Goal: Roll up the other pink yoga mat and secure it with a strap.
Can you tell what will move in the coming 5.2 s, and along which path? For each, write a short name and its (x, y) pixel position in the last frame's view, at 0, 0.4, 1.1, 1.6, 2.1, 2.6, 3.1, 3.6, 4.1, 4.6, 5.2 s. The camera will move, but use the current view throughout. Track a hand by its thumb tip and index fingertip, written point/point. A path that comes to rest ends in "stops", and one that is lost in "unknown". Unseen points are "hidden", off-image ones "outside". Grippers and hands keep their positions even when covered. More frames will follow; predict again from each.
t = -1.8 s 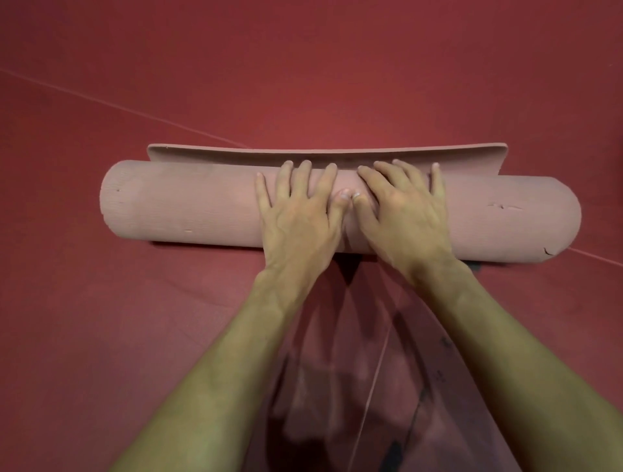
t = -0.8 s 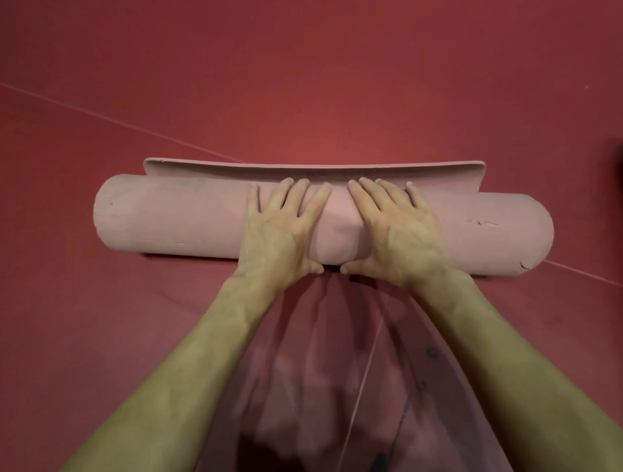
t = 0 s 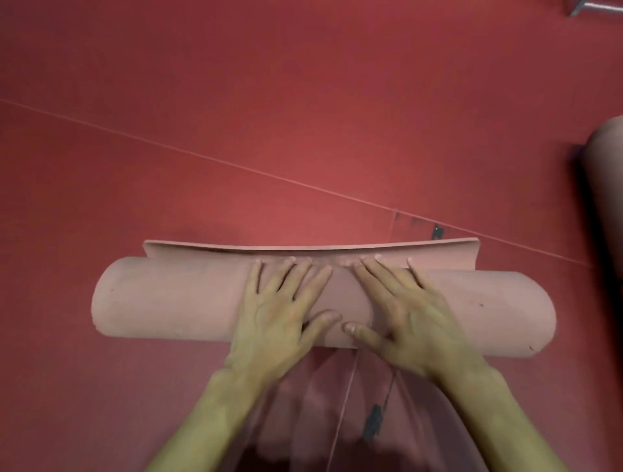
pink yoga mat: (326, 304) (327, 286) (327, 279) (323, 285) (324, 300) (322, 305) (320, 308) (321, 318) (471, 409) outside outside
left hand: (337, 313)/(324, 269) (330, 264)/(316, 237) (319, 242)/(310, 223) (316, 242)/(310, 220) (325, 262)/(314, 266) (317, 264)/(290, 279) (331, 286)/(312, 260) (323, 368)/(319, 268) outside/(479, 365) outside outside
right hand: (348, 324)/(361, 264) (352, 279)/(368, 249) (339, 245)/(353, 225) (346, 240)/(346, 225) (351, 270)/(354, 267) (345, 272)/(360, 274) (326, 353)/(350, 257) (347, 375)/(354, 278) outside/(538, 397) outside outside

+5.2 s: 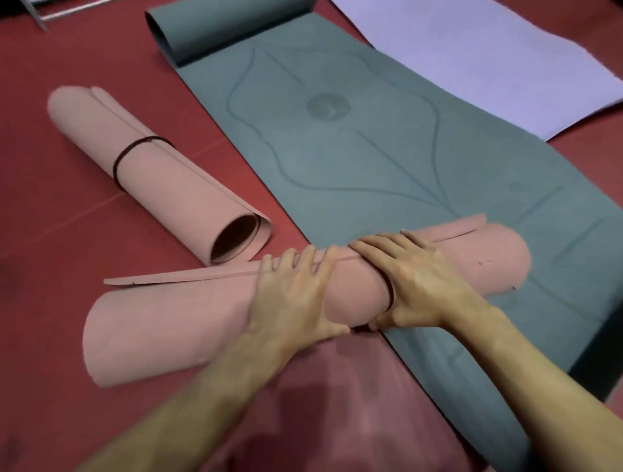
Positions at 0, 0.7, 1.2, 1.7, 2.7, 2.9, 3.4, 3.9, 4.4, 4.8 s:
pink yoga mat: (319, 292) (486, 248) (473, 237) (451, 260) (458, 261) (464, 262) (466, 262) (462, 265) (431, 265) (442, 265)
left hand: (350, 331)/(328, 245) (520, 285)/(529, 197) (517, 272)/(504, 193) (532, 315)/(498, 223) outside outside outside (589, 337)/outside (554, 344)/(590, 269) (561, 339)/(573, 268)
right hand: (368, 332)/(355, 247) (536, 301)/(539, 215) (535, 280)/(532, 197) (496, 301)/(513, 230) outside outside outside outside outside outside

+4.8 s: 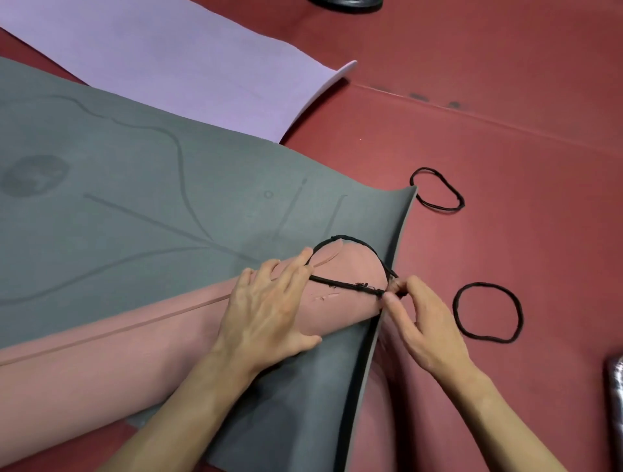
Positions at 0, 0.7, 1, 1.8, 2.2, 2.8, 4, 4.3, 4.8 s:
pink yoga mat: (170, 350) (158, 356) (165, 340) (160, 340) (160, 336) (161, 337) (148, 364) (147, 377) (158, 408)
black elastic loop strap: (349, 268) (347, 270) (340, 265) (324, 280) (313, 285) (310, 287) (305, 312) (315, 320) (328, 352)
left hand: (313, 352)/(301, 277) (317, 357)/(303, 280) (313, 334)/(295, 259) (317, 331)/(300, 256) (319, 314)/(303, 247) (312, 319)/(302, 249) (307, 297)/(293, 286) (309, 309)/(301, 285) (342, 351)/(311, 329)
right hand: (387, 294)/(390, 300) (394, 268)/(367, 263) (394, 290)/(380, 298) (342, 330)/(347, 323) (308, 375)/(315, 321) (296, 381)/(301, 348) (305, 339)/(294, 275) (330, 277)/(324, 263) (305, 309)/(294, 307)

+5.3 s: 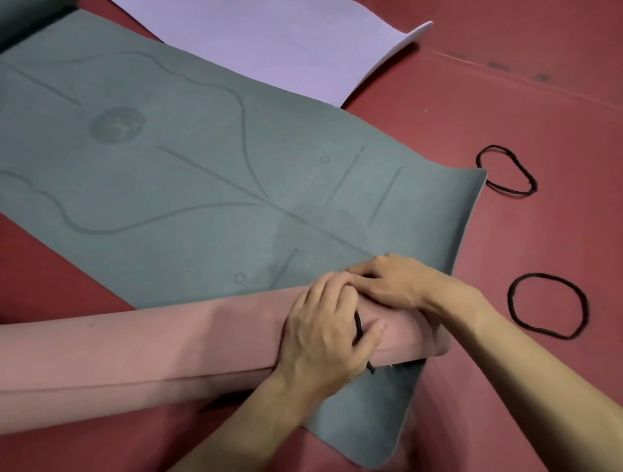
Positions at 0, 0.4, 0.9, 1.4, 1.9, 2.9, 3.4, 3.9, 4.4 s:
pink yoga mat: (219, 347) (216, 341) (215, 350) (222, 319) (226, 299) (222, 258) (223, 250) (231, 250) (230, 233)
black elastic loop strap: (358, 326) (348, 342) (335, 321) (322, 300) (340, 297) (303, 237) (297, 237) (292, 240) (292, 223)
left hand: (375, 317)/(349, 306) (335, 311)/(347, 286) (373, 359)/(370, 321) (318, 301)/(309, 264) (336, 283)/(335, 255) (300, 229)/(312, 195) (263, 212)/(278, 191) (309, 244)/(294, 197) (281, 272)/(289, 197)
right hand: (336, 275)/(331, 281) (358, 281)/(351, 279) (294, 286)/(305, 299) (353, 340)/(367, 301) (352, 316)/(360, 311) (298, 281)/(296, 298) (309, 280)/(305, 273) (314, 286)/(318, 280) (320, 257)/(319, 261)

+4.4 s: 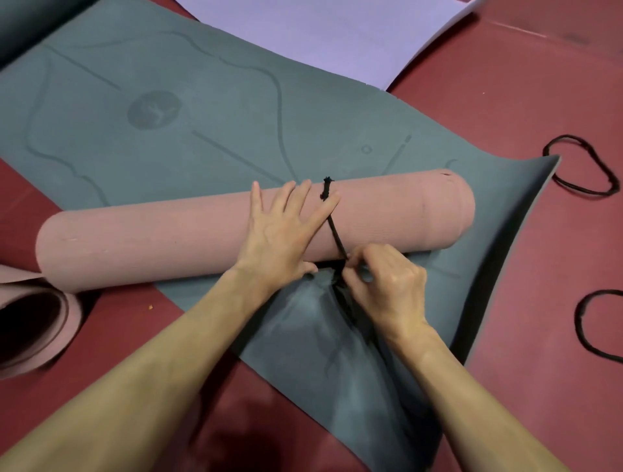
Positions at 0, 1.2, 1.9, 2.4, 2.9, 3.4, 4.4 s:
pink yoga mat: (265, 230) (297, 231) (292, 240) (294, 245) (317, 230) (334, 242) (366, 232)
black elastic loop strap: (332, 222) (323, 227) (314, 238) (313, 246) (311, 225) (328, 226) (356, 229)
left hand: (317, 272)/(330, 192) (338, 275)/(304, 198) (356, 280)/(296, 217) (321, 284)/(297, 234) (291, 274)/(280, 253) (296, 256)/(298, 258) (325, 242)/(329, 238)
right hand: (361, 260)/(361, 265) (311, 251)/(319, 191) (299, 263)/(308, 211) (306, 288)/(281, 198) (288, 235)/(330, 205) (307, 276)/(301, 241) (386, 222)/(387, 223)

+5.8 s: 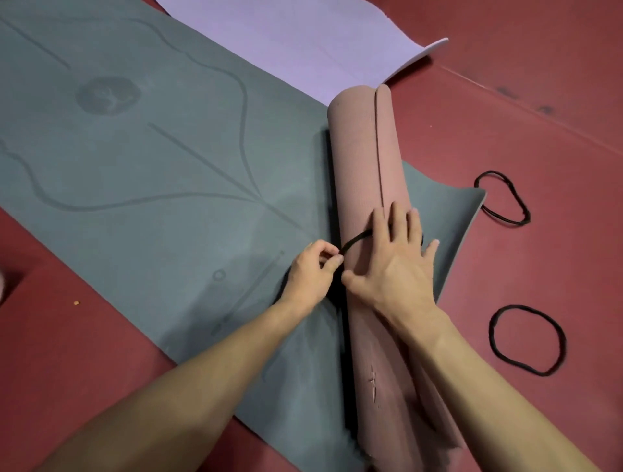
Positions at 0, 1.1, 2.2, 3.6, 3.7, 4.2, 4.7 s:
pink yoga mat: (382, 248) (312, 272) (251, 259) (139, 247) (99, 246) outside outside
black elastic loop strap: (358, 238) (311, 261) (258, 246) (124, 218) (79, 218) outside outside
left hand: (338, 258)/(337, 256) (300, 261)/(296, 255) (239, 241)/(238, 237) (116, 231)/(84, 207) (68, 229)/(33, 208) outside outside
right hand: (342, 270)/(382, 210) (335, 278)/(337, 262) (287, 270)/(290, 259) (134, 263)/(155, 193) (90, 260)/(108, 186) outside outside

